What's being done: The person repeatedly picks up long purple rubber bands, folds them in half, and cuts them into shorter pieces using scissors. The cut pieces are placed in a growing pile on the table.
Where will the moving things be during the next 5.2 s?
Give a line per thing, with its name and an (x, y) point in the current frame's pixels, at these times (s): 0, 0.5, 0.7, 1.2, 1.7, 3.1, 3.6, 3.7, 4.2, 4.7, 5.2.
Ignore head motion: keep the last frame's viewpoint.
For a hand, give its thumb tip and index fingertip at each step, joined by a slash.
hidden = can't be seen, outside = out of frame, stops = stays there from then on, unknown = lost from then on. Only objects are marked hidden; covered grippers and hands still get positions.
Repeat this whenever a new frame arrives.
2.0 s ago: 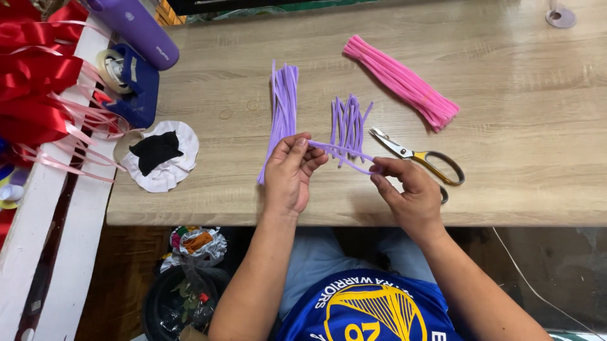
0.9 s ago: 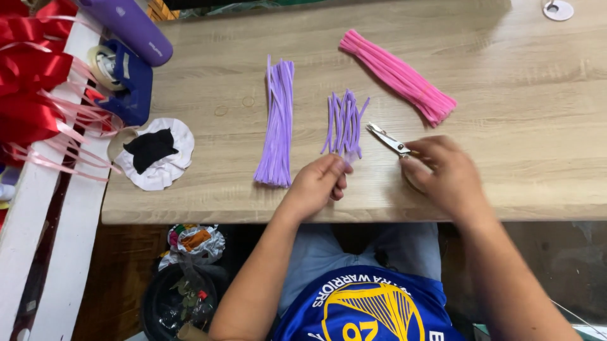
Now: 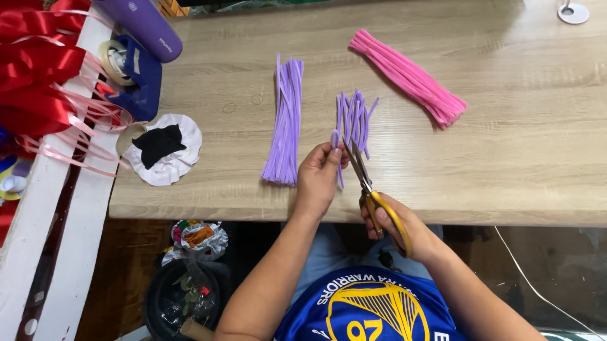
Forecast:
yellow-handled scissors: (369, 192) (367, 181) (367, 178) (430, 152) (449, 157) stops
purple pipe cleaner: (338, 158) (346, 164) (347, 159) (341, 104) hidden hidden hidden hidden hidden hidden hidden
purple pipe cleaner: hidden hidden hidden hidden hidden hidden (278, 111) (279, 106) (370, 178) (381, 167) (365, 202)
left hand: (336, 149)/(342, 146) (350, 165)/(353, 165) (350, 161)/(353, 161) (340, 111)/(338, 98) (305, 147)/(293, 138) (280, 131)/(271, 130) (284, 116)/(278, 114) (282, 116)/(280, 115) (359, 187)/(358, 182) (316, 180)/(317, 173) (326, 163)/(329, 157)
right hand: (372, 207)/(358, 213) (372, 190)/(358, 201) (373, 187)/(359, 201) (414, 170)/(429, 172) (452, 176)/(464, 157) (394, 196)/(394, 190) (399, 195)/(399, 189) (401, 195)/(401, 188) (415, 169)/(402, 148) (440, 154)/(430, 144) (413, 155)/(412, 147)

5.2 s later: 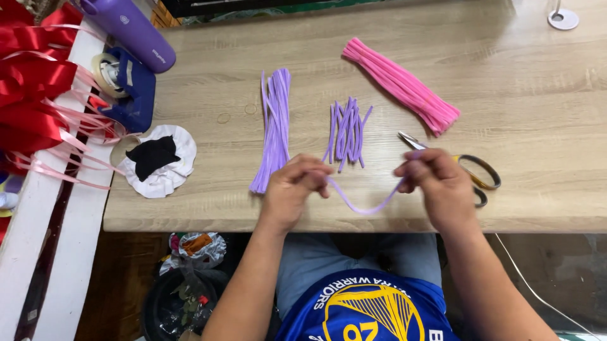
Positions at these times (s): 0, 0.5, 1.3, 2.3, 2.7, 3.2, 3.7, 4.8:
yellow-handled scissors: (446, 162) (446, 162) (446, 162) (446, 162) (446, 162) (449, 159) (401, 182) (363, 187)
purple pipe cleaner: (364, 210) (364, 192) (348, 161) (342, 161) (344, 181) (339, 172) (332, 166) (336, 167)
left hand: (324, 172)/(327, 166) (355, 172)/(361, 156) (315, 140)/(324, 133) (297, 148)/(306, 143) (326, 174)/(321, 146) (341, 170)/(354, 173) (338, 164)/(350, 169) (336, 169)/(345, 168)
right hand: (411, 163)/(410, 155) (363, 180)/(360, 172) (371, 181)/(372, 165) (380, 170)/(381, 164) (378, 180)/(376, 174) (458, 171)/(473, 159) (407, 212)/(404, 202) (374, 191)/(356, 211)

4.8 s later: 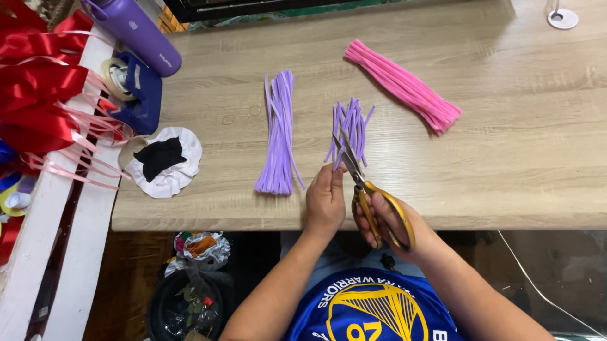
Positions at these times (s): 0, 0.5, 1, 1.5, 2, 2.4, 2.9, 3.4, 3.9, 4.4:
yellow-handled scissors: (363, 186) (442, 154) (459, 163) (454, 163) stops
purple pipe cleaner: (337, 167) (319, 126) (331, 133) hidden hidden hidden hidden hidden hidden hidden
purple pipe cleaner: hidden hidden hidden hidden (252, 89) (394, 200) (395, 182) (388, 194) (359, 176) (356, 191)
left hand: (337, 169)/(346, 169) (327, 131)/(329, 122) (328, 128)/(324, 114) (287, 143)/(275, 142) (271, 136)/(274, 138) (356, 215)/(359, 219) (331, 204)/(334, 194) (306, 192)/(310, 184) (349, 172)/(347, 160) (357, 174)/(354, 161)
right hand: (374, 191)/(357, 210) (429, 169)/(435, 176) (464, 180)/(476, 170) (461, 171)/(466, 162) (392, 186)/(385, 173) (407, 178)/(391, 169) (432, 169)/(435, 154) (442, 167)/(441, 157) (365, 181)/(365, 169) (361, 179)/(357, 171)

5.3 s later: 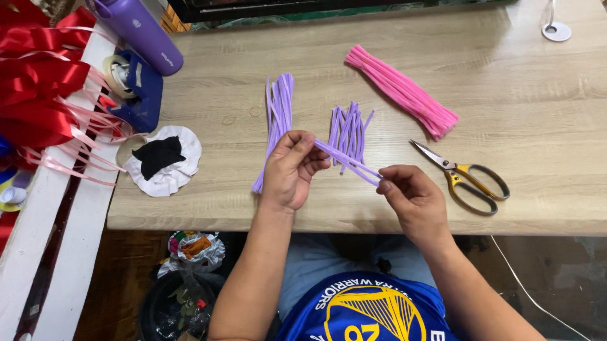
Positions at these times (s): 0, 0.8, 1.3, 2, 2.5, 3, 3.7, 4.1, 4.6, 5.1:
yellow-handled scissors: (456, 170) (456, 170) (456, 170) (458, 172) (434, 183) (375, 211) (385, 193) (451, 163) (495, 176) (488, 179)
purple pipe cleaner: (347, 162) (349, 161) (349, 162) (333, 183) (336, 168) (344, 170) (350, 169) (332, 124) (336, 139) hidden
left hand: (308, 139)/(310, 139) (306, 145)/(307, 148) (308, 145)/(307, 147) (339, 170)/(349, 170) (339, 165)/(348, 158) (348, 166)/(355, 157) (357, 169)/(362, 165) (335, 123)/(339, 117) (339, 151)/(332, 129) (285, 144)/(276, 146)
right hand: (384, 184)/(384, 170) (382, 177)/(389, 164) (384, 180)/(389, 175) (460, 189)/(470, 175) (446, 203)/(439, 197) (393, 230)/(371, 230) (393, 205)/(379, 218) (438, 181)/(445, 181) (499, 193)/(511, 187) (474, 177)/(473, 172)

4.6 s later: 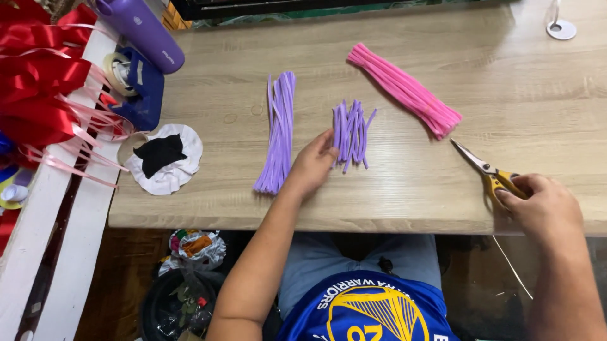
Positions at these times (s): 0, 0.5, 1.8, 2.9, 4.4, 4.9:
purple pipe cleaner: hidden (277, 135) (394, 188) (363, 203) (349, 165) (356, 161)
left hand: (338, 149)/(332, 127) (284, 142)/(276, 144) (352, 212)/(352, 208) (363, 178)/(362, 162) (312, 148)/(312, 147) (311, 151)/(316, 151)
right hand: (499, 192)/(511, 186) (474, 175)/(473, 171) (434, 168)/(425, 163) (366, 183)/(365, 174) (384, 182)/(386, 171) (396, 169)/(397, 165)

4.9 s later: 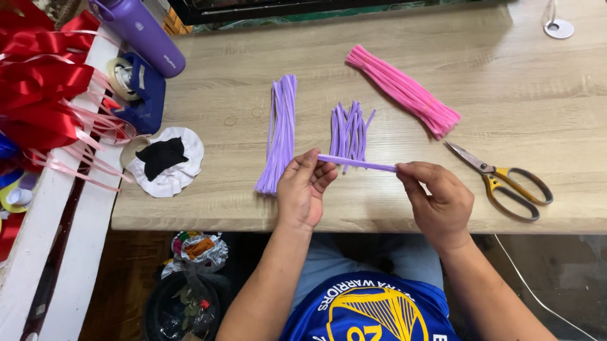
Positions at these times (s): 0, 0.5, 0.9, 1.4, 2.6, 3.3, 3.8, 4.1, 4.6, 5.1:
yellow-handled scissors: (496, 173) (496, 173) (498, 176) (445, 197) (382, 193) (494, 177) (482, 182) (473, 178) stops
purple pipe cleaner: (358, 163) (368, 195) (330, 172) (329, 166) (341, 173) (332, 137) hidden hidden hidden hidden
left hand: (313, 154)/(317, 154) (367, 195)/(372, 201) (330, 166)/(343, 175) (333, 166)/(345, 161) (340, 176)/(350, 179) (329, 127)/(321, 123) (293, 156)/(281, 158) (275, 156)/(272, 156) (271, 144)/(265, 141) (261, 142)/(259, 147)
right hand: (398, 170)/(398, 167) (388, 189)/(383, 183) (501, 193)/(514, 182) (454, 225)/(445, 205) (392, 202)/(371, 216) (479, 193)/(486, 198) (490, 200)/(498, 181) (483, 190)/(491, 175) (459, 193)/(460, 179) (420, 208)/(416, 195)

